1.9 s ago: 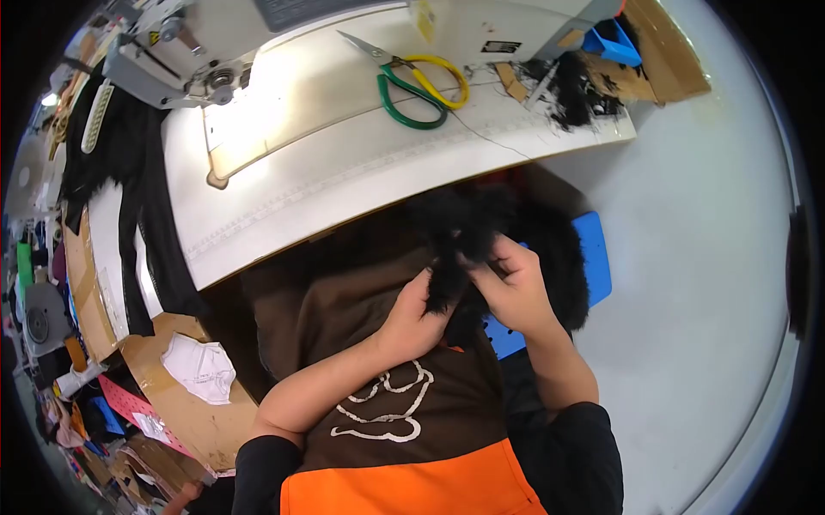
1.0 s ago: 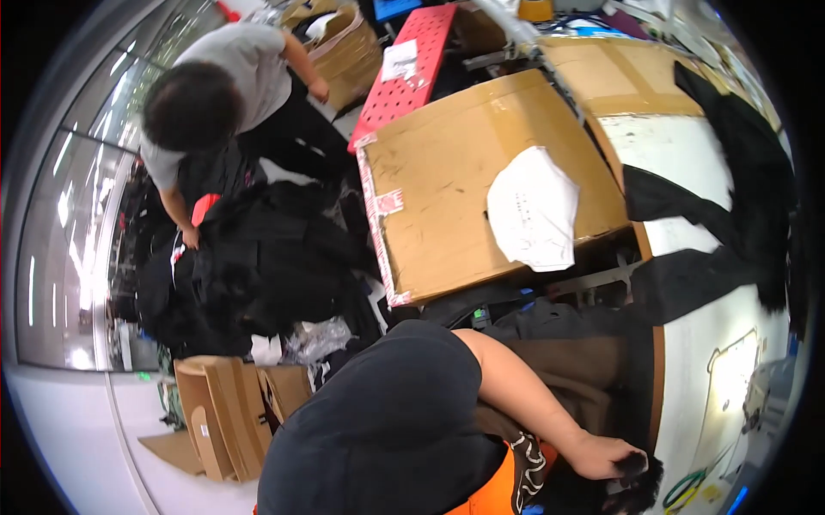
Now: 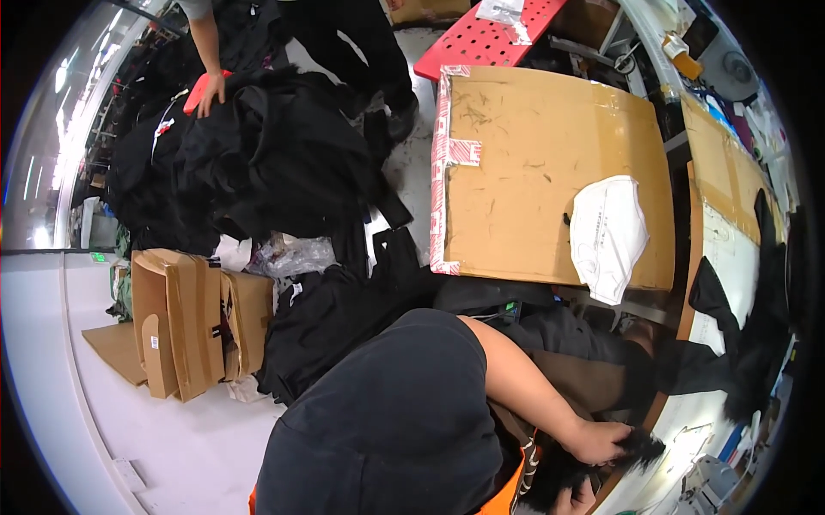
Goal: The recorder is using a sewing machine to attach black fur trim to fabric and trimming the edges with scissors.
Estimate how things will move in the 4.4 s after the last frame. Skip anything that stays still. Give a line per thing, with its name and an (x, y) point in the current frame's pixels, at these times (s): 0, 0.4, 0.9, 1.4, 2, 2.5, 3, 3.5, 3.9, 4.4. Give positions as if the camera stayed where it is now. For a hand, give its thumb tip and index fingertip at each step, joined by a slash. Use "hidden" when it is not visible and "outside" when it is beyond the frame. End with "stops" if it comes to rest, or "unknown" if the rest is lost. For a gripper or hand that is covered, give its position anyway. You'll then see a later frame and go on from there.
long black fur strip: (619, 457) (602, 451) (577, 466) (539, 451) (525, 471) (528, 460) (549, 467) (588, 411) (578, 381) (583, 378)
left hand: (619, 457)/(628, 454) (605, 445)/(620, 434) (572, 465)/(588, 458) (533, 425)/(539, 433) (539, 413)/(545, 419) (532, 423)/(535, 431) (541, 467)/(535, 466) (606, 404)/(576, 429) (597, 377)/(568, 418) (591, 385)/(582, 406)
right hand: (563, 488)/(569, 475) (573, 472)/(578, 459) (575, 466)/(575, 459) (553, 463)/(559, 457) (540, 497)/(546, 509) (539, 489)/(547, 489) (557, 468)/(568, 466) (600, 408)/(605, 392) (594, 386)/(591, 372) (602, 379)/(604, 357)

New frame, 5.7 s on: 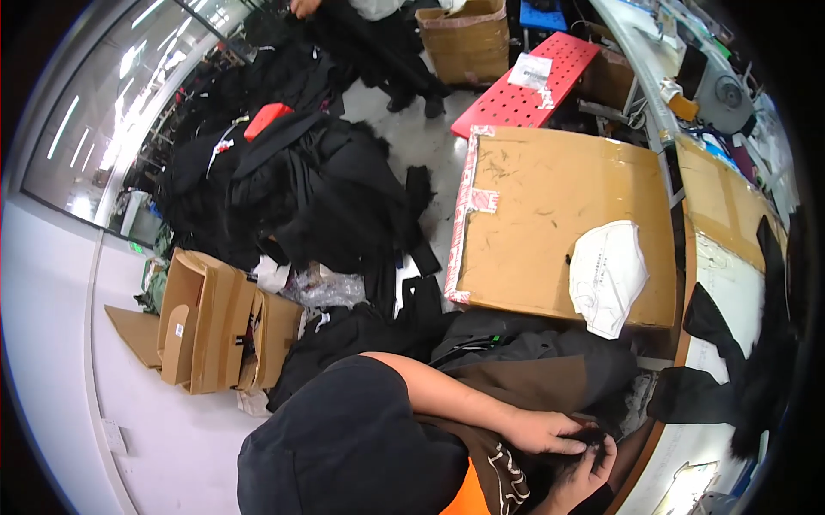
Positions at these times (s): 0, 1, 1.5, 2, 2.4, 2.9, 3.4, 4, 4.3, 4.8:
long black fur strip: (583, 444) (586, 442) (586, 441) (585, 439) (584, 439) (586, 436) (585, 437) (585, 440) (582, 442) (568, 460)
left hand: (582, 450)/(581, 450) (570, 458)/(558, 455) (568, 457)/(555, 453) (571, 454)/(557, 451) (571, 455)/(559, 452) (572, 455)/(557, 454) (576, 454)/(558, 455) (573, 455)/(560, 456) (573, 454)/(558, 456) (570, 455)/(566, 463)
right hand: (591, 447)/(600, 436) (581, 446)/(583, 434) (582, 446)/(586, 435) (585, 443)/(587, 435) (584, 444)/(585, 435) (586, 446)/(588, 433) (591, 445)/(591, 434) (592, 444)/(591, 432) (589, 445)/(589, 439) (581, 455)/(582, 444)

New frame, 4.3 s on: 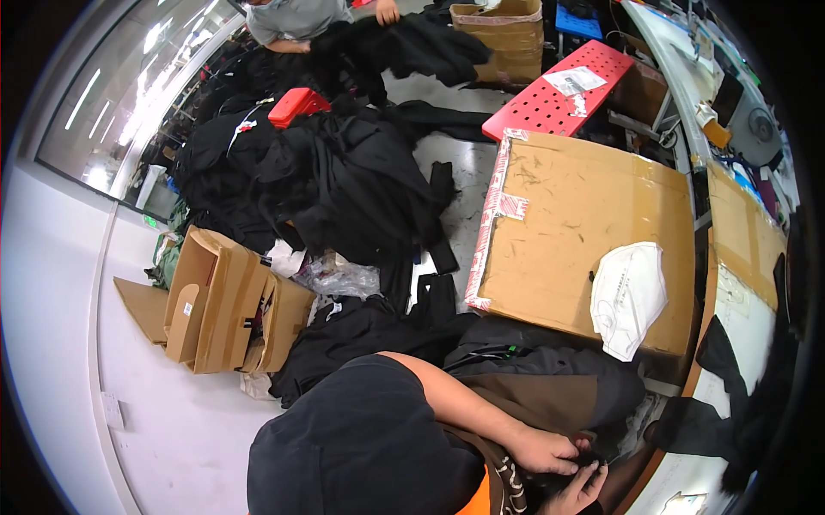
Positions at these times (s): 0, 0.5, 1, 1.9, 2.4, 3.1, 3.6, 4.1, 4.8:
long black fur strip: (583, 461) (567, 477) (571, 505) outside (595, 463) (598, 447) (595, 454) (575, 481) outside
left hand: (573, 472)/(558, 472) (570, 473)/(565, 480) (565, 498)/(572, 501) outside/(559, 514) (587, 470)/(575, 467) (588, 448)/(572, 452) (584, 460)/(569, 459) (578, 479)/(563, 474) outside
right hand: (590, 465)/(589, 457) (581, 474)/(583, 463) (567, 511)/(594, 506) outside (594, 473)/(602, 465) (596, 460)/(606, 454) (585, 466)/(598, 455) (576, 483)/(586, 473) outside

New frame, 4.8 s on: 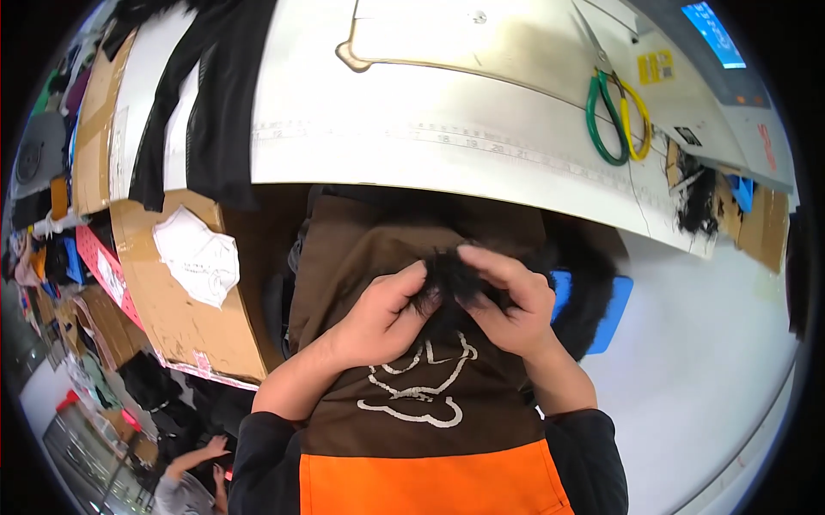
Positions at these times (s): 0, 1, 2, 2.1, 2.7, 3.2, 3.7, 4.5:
long black fur strip: (449, 283) (469, 275) (490, 209) (488, 207) (477, 180) (488, 177) (492, 174) (502, 177)
left hand: (434, 294)/(439, 288) (455, 275)/(448, 270) (446, 200)/(491, 180) (446, 196)/(492, 175) (428, 176)/(475, 151) (437, 174)/(486, 153) (445, 175)/(491, 156) (465, 175)/(499, 155)
right hand: (463, 289)/(462, 252) (485, 281)/(480, 241) (509, 211)/(521, 187) (507, 208)/(520, 182) (480, 218)/(505, 185) (483, 227)/(514, 184) (524, 195)/(529, 166) (529, 192)/(525, 161)

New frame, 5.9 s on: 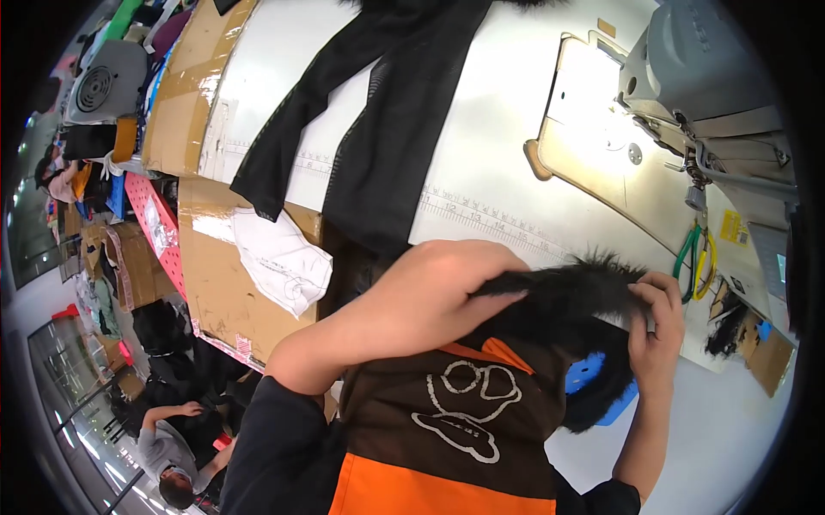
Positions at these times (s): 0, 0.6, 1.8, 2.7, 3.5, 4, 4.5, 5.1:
long black fur strip: (567, 296) (497, 253) (490, 234) (493, 245) (494, 237) (494, 237) (505, 238) (610, 171)
left hand: (514, 296)/(519, 275) (399, 232)/(403, 212) (378, 210)/(390, 187) (361, 230)/(387, 206) (371, 221)/(391, 196) (374, 213)/(388, 188) (368, 206)/(379, 182) (552, 183)/(540, 164)
right hand: (639, 310)/(637, 290) (640, 310)/(639, 293) (645, 313)/(642, 295) (644, 313)/(642, 296) (644, 313)/(643, 295) (644, 312)/(643, 293) (631, 310)/(636, 287) (706, 243)/(731, 225)

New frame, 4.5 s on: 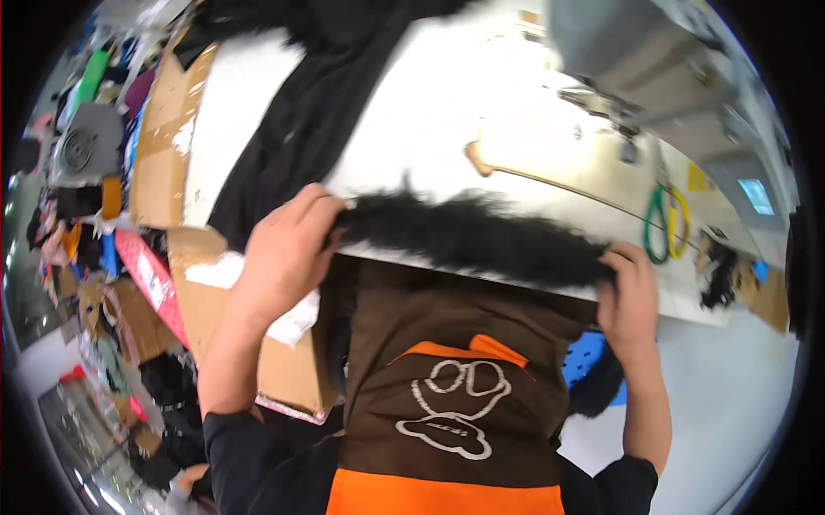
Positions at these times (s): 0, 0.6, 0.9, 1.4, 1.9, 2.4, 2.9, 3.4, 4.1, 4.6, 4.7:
long black fur strip: (464, 238) (555, 153) (536, 160) (529, 175) (523, 179) (522, 180) (522, 186) (512, 183) (548, 275) (594, 293) (607, 291)
green and yellow scissors: (665, 212) (665, 212) (657, 218) (614, 314) (581, 281) (580, 272) (581, 274) (571, 264) (614, 280) (657, 299) (677, 298)
left hand: (335, 231)/(340, 208) (497, 177)/(485, 162) (525, 173)/(514, 170) (529, 180)/(520, 174) (534, 185)/(527, 179) (537, 186)/(528, 181) (533, 192)/(529, 188) (516, 185)/(513, 185) (546, 266)/(557, 233) (598, 295)/(609, 274) (598, 298)/(599, 294)
right hand: (610, 282)/(608, 258) (673, 199)/(694, 175) (657, 232)/(678, 191) (605, 348)/(601, 292) (567, 316)/(559, 266) (556, 301)/(559, 258) (564, 299)/(567, 259) (554, 287)/(563, 255) (563, 302)/(596, 258) (618, 300)/(645, 263) (640, 293)/(667, 261)

